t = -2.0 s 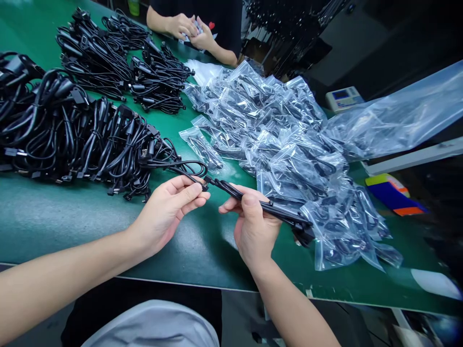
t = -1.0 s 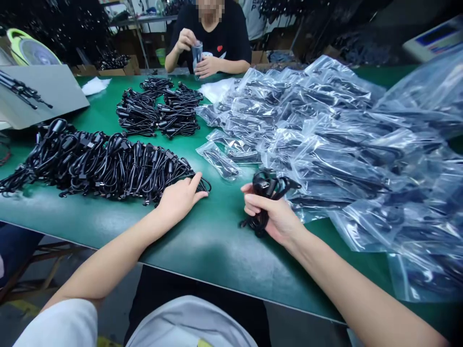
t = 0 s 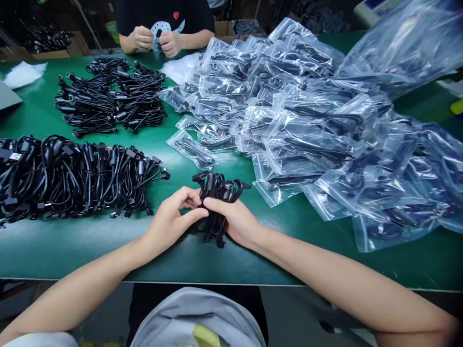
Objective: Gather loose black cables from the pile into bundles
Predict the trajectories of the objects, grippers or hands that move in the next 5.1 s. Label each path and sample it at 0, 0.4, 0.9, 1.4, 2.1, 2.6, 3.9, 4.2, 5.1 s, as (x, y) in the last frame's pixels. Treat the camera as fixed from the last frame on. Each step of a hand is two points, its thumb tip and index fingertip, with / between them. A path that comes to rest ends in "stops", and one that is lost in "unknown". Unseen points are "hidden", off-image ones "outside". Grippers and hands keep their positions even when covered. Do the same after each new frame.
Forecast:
bundle of black cables: (217, 205) (211, 209) (211, 207) (210, 213) (209, 213) (208, 213) (228, 187) (221, 194) (219, 198)
coiled black cable: hidden hidden hidden hidden hidden hidden hidden (136, 169) (19, 173)
left hand: (206, 209)/(196, 206) (189, 185)/(189, 180) (188, 185)/(189, 180) (196, 196)/(187, 188) (193, 194)/(190, 186) (191, 192)/(189, 184) (181, 193)/(183, 184) (151, 182)/(152, 172) (52, 143)/(58, 145)
right hand: (203, 199)/(199, 193) (196, 202)/(195, 202) (198, 201)/(195, 201) (191, 212)/(193, 212) (191, 211)/(192, 211) (191, 211)/(191, 207) (212, 185)/(209, 172) (204, 197)/(205, 188) (199, 192)/(202, 195)

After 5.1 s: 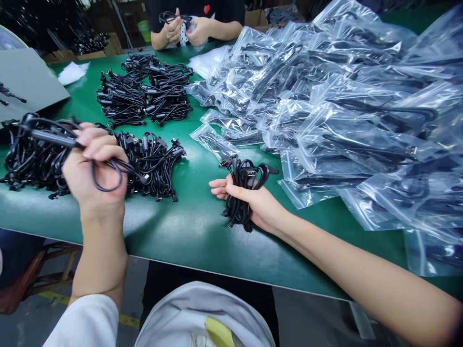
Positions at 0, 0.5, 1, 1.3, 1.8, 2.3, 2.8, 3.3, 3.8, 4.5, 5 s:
bundle of black cables: (243, 191) (241, 204) (234, 198) (237, 210) (237, 208) (234, 203) (237, 201) (255, 183) (256, 175) (259, 187) (252, 191)
coiled black cable: (78, 149) (215, 189) (216, 189) hidden hidden hidden hidden hidden hidden hidden hidden
left hand: (102, 126)/(106, 128) (217, 178)/(218, 169) (218, 184)/(218, 176) (209, 178)/(213, 172) (208, 179)/(210, 173) (226, 198)/(207, 186) (219, 186)/(215, 180) (237, 218)/(234, 215) (231, 203)/(231, 209) (215, 197)/(220, 189) (179, 156)/(182, 154)
right hand: (223, 183)/(225, 187) (214, 208)/(223, 202) (213, 208)/(217, 200) (220, 211)/(219, 207) (226, 203)/(221, 203) (209, 207)/(214, 205) (218, 196)/(218, 195) (239, 181)/(234, 178) (244, 176)/(239, 175) (236, 188)/(242, 184) (234, 188)/(232, 184)

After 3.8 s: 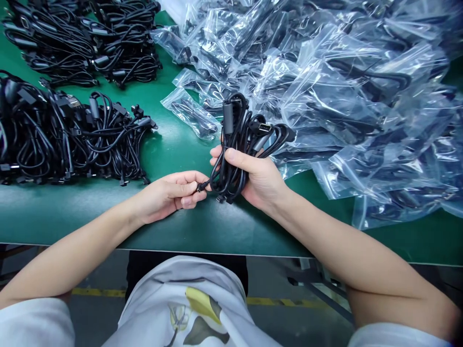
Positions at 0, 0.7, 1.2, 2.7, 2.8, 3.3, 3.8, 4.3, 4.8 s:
bundle of black cables: (237, 149) (238, 163) (232, 171) (216, 186) (217, 184) (218, 185) (215, 189) (239, 161) (245, 153)
coiled black cable: hidden hidden (139, 116) (190, 179) (189, 178) (191, 181) (182, 182) (213, 157) hidden
left hand: (207, 183)/(208, 190) (191, 177)/(197, 168) (139, 127)/(145, 124) (189, 164)/(179, 157) (187, 162)/(182, 156) (186, 159)/(181, 150) (191, 162)/(181, 153) (213, 202)/(200, 179) (212, 200)/(204, 176)
right hand: (222, 151)/(217, 149) (213, 166)/(220, 160) (211, 166)/(209, 161) (192, 190)/(198, 179) (193, 190)/(198, 178) (196, 185)/(193, 175) (193, 188)/(189, 180) (212, 159)/(220, 164) (218, 153)/(227, 155)

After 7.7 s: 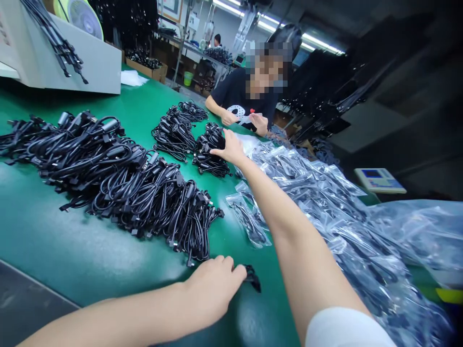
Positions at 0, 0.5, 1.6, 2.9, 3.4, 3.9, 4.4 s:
bundle of black cables: (213, 141) (248, 165) hidden hidden hidden hidden hidden
coiled black cable: (245, 276) (257, 278) (307, 296) (319, 306) (293, 329) (287, 327) (287, 327)
left hand: (223, 290)/(236, 282) (268, 290)/(266, 275) (277, 306)/(273, 301) (279, 305)/(267, 319) (282, 308)/(272, 275) (279, 304)/(272, 280) (282, 296)/(265, 285)
right hand: (212, 151)/(223, 131) (290, 277)/(260, 262) (322, 281)/(310, 287) (338, 298)/(320, 297) (286, 323)/(279, 322) (284, 322)/(268, 318) (282, 306)/(276, 310)

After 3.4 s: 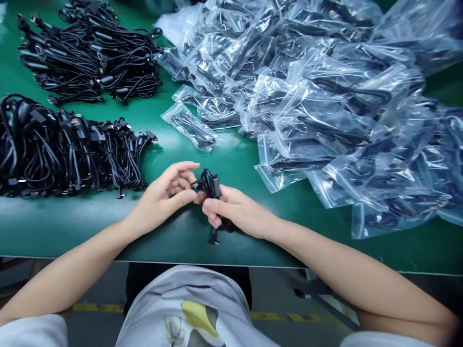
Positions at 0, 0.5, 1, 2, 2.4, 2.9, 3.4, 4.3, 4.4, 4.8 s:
coiled black cable: (215, 202) (211, 203) (214, 203) (213, 216) (214, 213) (213, 216) (217, 211) (230, 203) (227, 205) (220, 207)
coiled black cable: hidden hidden hidden hidden hidden hidden hidden (189, 187) (202, 196) (198, 202)
left hand: (198, 191)/(198, 168) (195, 189)/(201, 173) (197, 181)/(198, 181) (198, 180)/(197, 185) (197, 186)/(199, 177) (199, 194)/(202, 180) (179, 181)/(180, 160) (186, 181)/(181, 151) (201, 191)/(197, 163) (188, 172)/(189, 170)
right hand: (198, 201)/(203, 203) (198, 201)/(196, 204) (201, 189)/(210, 195) (203, 193)/(205, 209) (194, 203)/(204, 206) (197, 198)/(200, 205) (195, 204)/(200, 202) (202, 195)/(190, 190) (200, 198)/(192, 196) (191, 215)/(185, 209)

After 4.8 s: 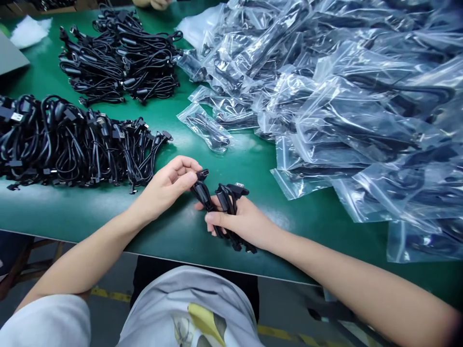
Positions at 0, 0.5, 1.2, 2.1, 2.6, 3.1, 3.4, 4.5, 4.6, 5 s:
coiled black cable: (231, 210) (228, 212) (229, 212) (238, 205) (264, 183) (265, 182) (268, 184) (247, 204) (247, 205) (242, 210)
coiled black cable: (209, 202) (205, 205) (211, 205) (218, 207) (246, 175) (248, 174) (249, 178) (239, 206) (236, 207) (232, 212)
coiled black cable: hidden hidden hidden hidden hidden hidden hidden (193, 176) (208, 183) (214, 191)
left hand: (201, 171)/(202, 169) (197, 170)/(202, 174) (211, 191)/(200, 192) (209, 190)/(206, 185) (223, 217)/(215, 211) (223, 208)/(221, 209) (221, 208)/(220, 207) (199, 178)/(201, 166) (213, 188)/(210, 181) (197, 176)/(195, 165)
right hand: (201, 215)/(195, 209) (199, 218)/(194, 212) (203, 214)/(199, 210) (208, 202)/(202, 202) (237, 174)/(238, 171) (241, 168)/(239, 170) (247, 167)/(247, 157) (225, 189)/(217, 176) (219, 192)/(210, 179) (207, 202)/(212, 206)

